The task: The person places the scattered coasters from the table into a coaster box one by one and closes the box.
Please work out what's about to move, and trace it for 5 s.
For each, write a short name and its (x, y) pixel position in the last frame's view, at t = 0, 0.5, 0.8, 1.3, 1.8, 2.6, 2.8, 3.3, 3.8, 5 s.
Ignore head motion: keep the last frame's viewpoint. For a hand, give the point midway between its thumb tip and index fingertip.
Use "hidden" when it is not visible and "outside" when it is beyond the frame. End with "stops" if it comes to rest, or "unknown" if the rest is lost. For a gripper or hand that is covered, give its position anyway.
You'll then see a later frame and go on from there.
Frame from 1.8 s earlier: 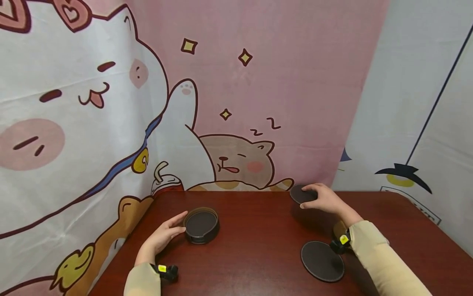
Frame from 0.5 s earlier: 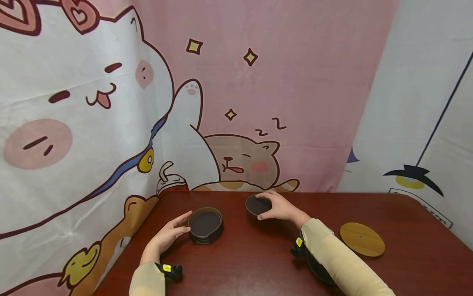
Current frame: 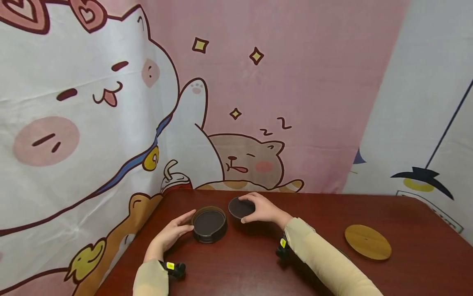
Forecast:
dark round coaster: (242, 208) (215, 215) (208, 219) stops
dark round coaster: (334, 265) (334, 265) (334, 265) (334, 265) (334, 265) (334, 265) (334, 265) (334, 265) (336, 264) (307, 243)
right hand: (244, 211) (219, 218) (211, 222) (209, 223) (216, 222) (294, 243) (313, 253) (331, 264) (331, 267) (307, 246)

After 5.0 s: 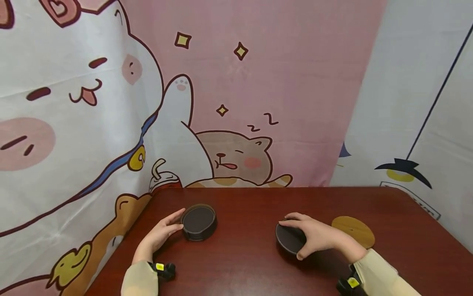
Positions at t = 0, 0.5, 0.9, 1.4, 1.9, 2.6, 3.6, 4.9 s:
dark round coaster: (293, 238) (271, 225) (244, 218) (211, 216) (200, 215) (194, 221) (198, 219) (198, 219)
right hand: (294, 241) (273, 228) (246, 221) (213, 219) (202, 217) (196, 222) (238, 221) (350, 232)

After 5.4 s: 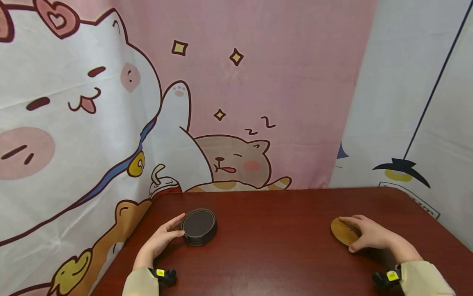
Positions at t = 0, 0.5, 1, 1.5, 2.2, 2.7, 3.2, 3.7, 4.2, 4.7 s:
round wooden box lid: (348, 233) (343, 226) (332, 214) (321, 204) (286, 216) (254, 215) (227, 214) (204, 215) (193, 222) (193, 222)
right hand: (351, 235) (343, 228) (333, 216) (322, 207) (288, 218) (258, 219) (231, 217) (208, 218) (198, 223) (198, 223)

